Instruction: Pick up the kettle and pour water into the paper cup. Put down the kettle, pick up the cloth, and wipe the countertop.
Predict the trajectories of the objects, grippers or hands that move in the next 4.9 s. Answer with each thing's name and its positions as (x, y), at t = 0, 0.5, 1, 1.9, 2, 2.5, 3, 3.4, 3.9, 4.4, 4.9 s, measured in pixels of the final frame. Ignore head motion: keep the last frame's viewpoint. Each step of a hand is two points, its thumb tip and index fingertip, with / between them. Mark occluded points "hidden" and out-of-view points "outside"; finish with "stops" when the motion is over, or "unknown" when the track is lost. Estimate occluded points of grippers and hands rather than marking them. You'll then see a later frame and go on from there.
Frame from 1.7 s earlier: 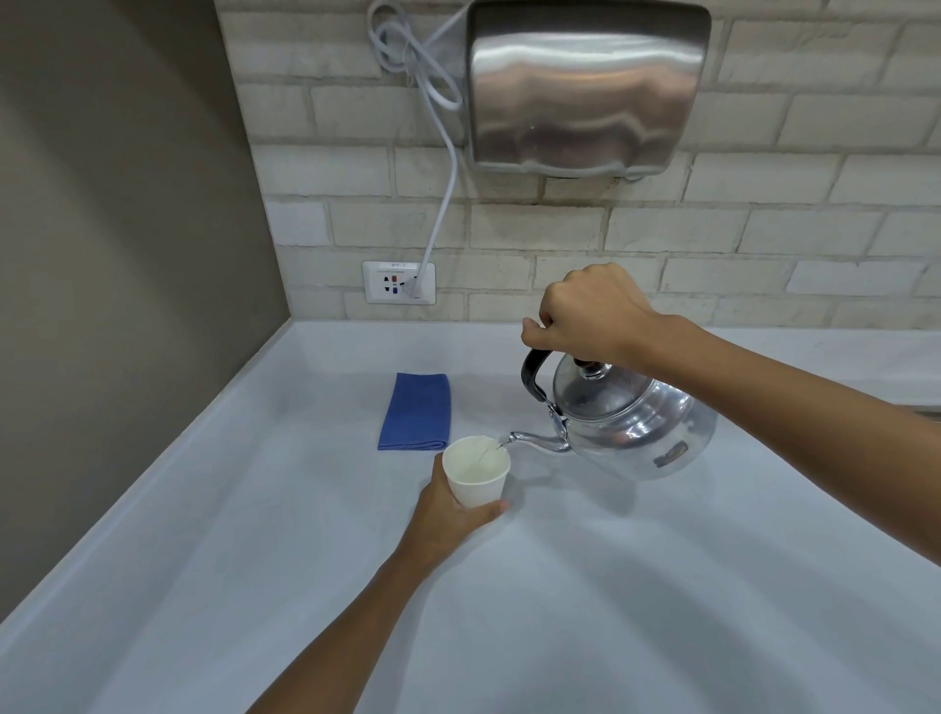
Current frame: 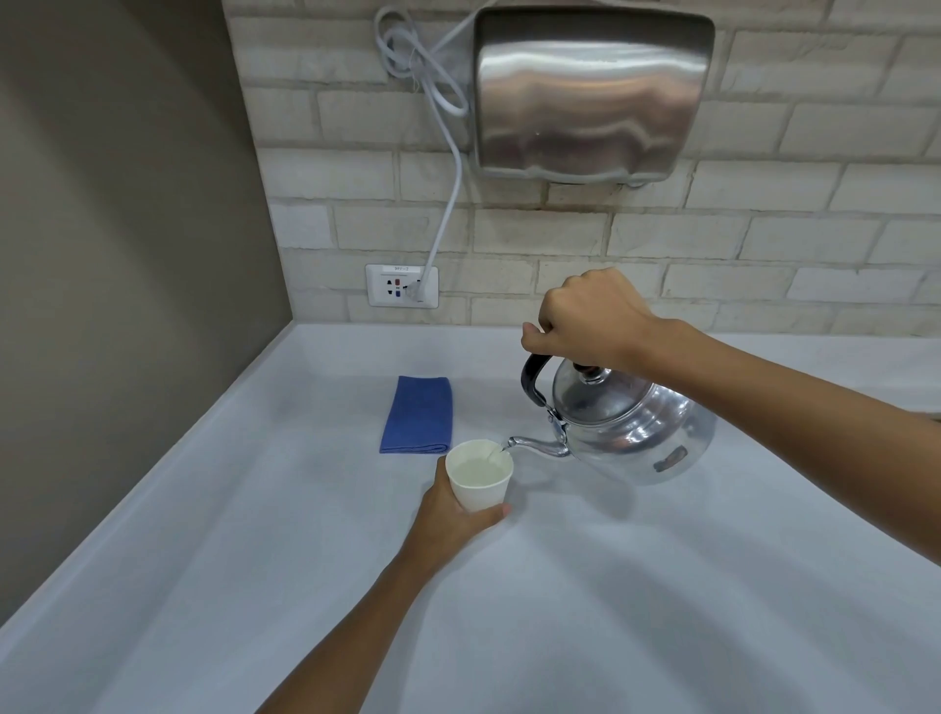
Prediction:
silver kettle with black handle: (631, 420) (622, 431) (606, 430) (550, 404) stops
folded blue cloth: (419, 415) (419, 415) (419, 415) (419, 415) (419, 415) (419, 415) (419, 415) (424, 417) (426, 454) (379, 478) (346, 545)
left hand: (512, 507)/(469, 454) (514, 508)/(469, 454) (513, 508)/(466, 455) (511, 508)/(465, 455) (511, 508)/(465, 455) (509, 517)/(469, 457) (412, 431)/(402, 404) (435, 397)/(419, 375) (458, 445)/(470, 417) (412, 456)/(411, 425) (382, 512)/(376, 470)
right hand: (528, 320)/(581, 325) (533, 329)/(584, 339) (568, 310)/(606, 326) (544, 307)/(561, 323) (545, 310)/(562, 325) (539, 299)/(554, 313) (532, 486)/(545, 455) (531, 484)/(546, 449) (530, 485)/(544, 451) stops

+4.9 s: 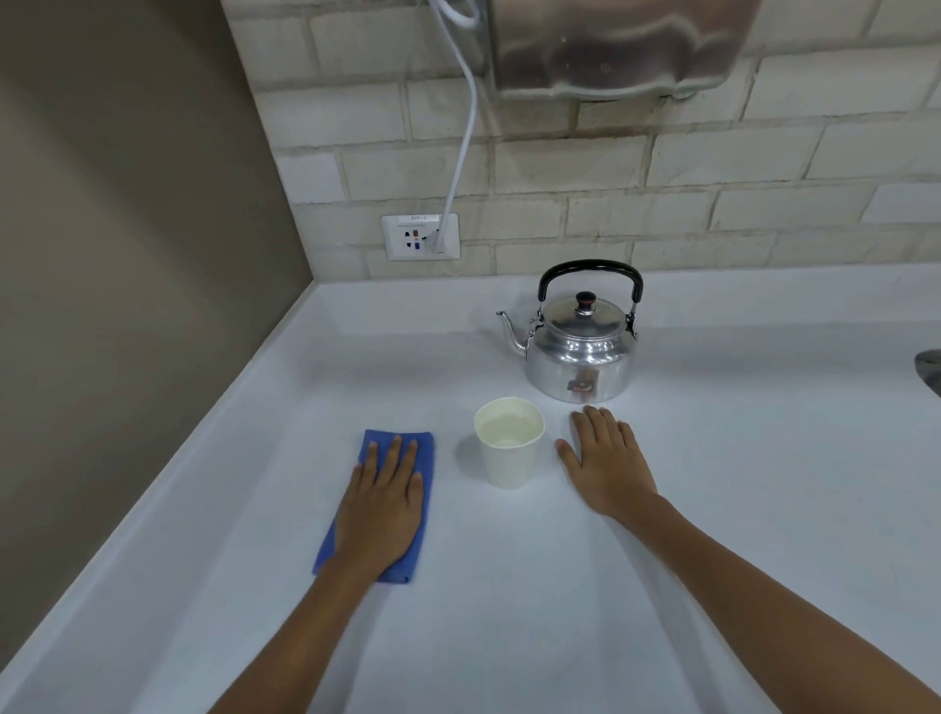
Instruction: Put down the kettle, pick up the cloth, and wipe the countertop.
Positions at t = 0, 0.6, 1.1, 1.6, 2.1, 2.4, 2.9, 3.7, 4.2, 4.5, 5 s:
folded blue cloth: (381, 504) (451, 606) (461, 597) (478, 610) (640, 583) (626, 544) (597, 485) (676, 451) (685, 496) (621, 551) (661, 570)
left hand: (413, 472)/(405, 431) (487, 559)/(480, 525) (495, 553)/(467, 501) (406, 484)/(387, 445) (420, 486)/(405, 449) stops
right hand: (563, 442)/(578, 413) (564, 444)/(579, 413) (563, 444)/(578, 415) (454, 566)/(445, 526) (601, 551)/(609, 514) (585, 520)/(598, 469) (565, 464)/(553, 424) (651, 434)/(646, 400) (659, 477)/(657, 433) (588, 530)/(594, 485) (620, 540)/(643, 488)

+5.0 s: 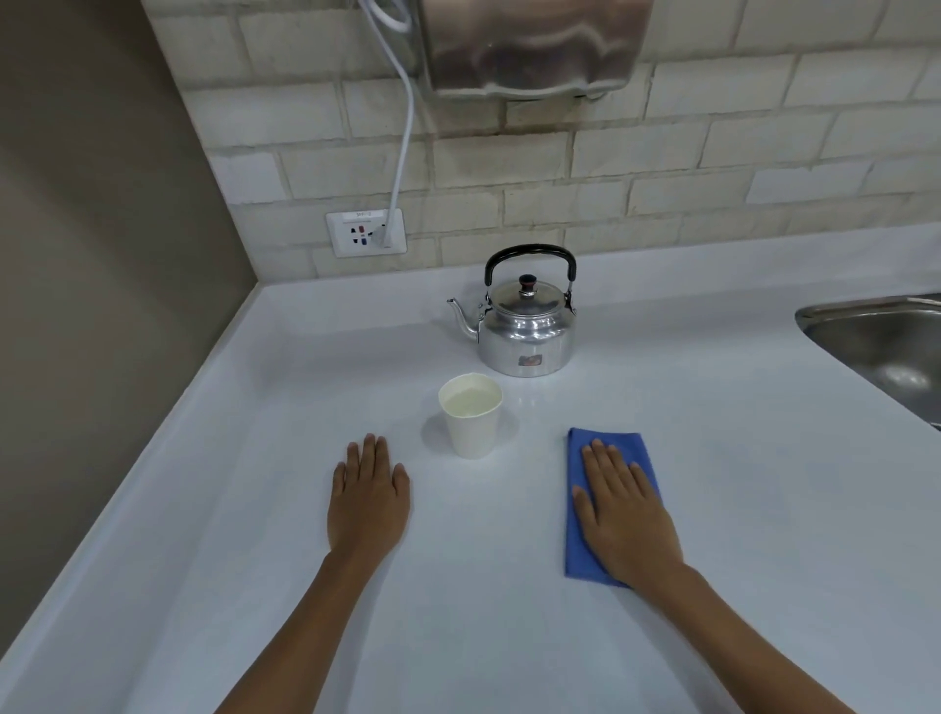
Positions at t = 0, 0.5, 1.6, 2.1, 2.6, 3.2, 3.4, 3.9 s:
folded blue cloth: (613, 505) (498, 541) (374, 496) (357, 479) (384, 495) (402, 398) (400, 380) (398, 360)
left hand: (393, 466)/(373, 434) (387, 464)/(368, 436) (398, 475)/(365, 440) (384, 464)/(363, 423) (410, 493)/(398, 440) (425, 387)/(415, 360) (423, 372)/(413, 349) (422, 352)/(410, 332)
right hand: (577, 485)/(593, 439) (480, 496)/(481, 449) (545, 437)/(556, 404) stops

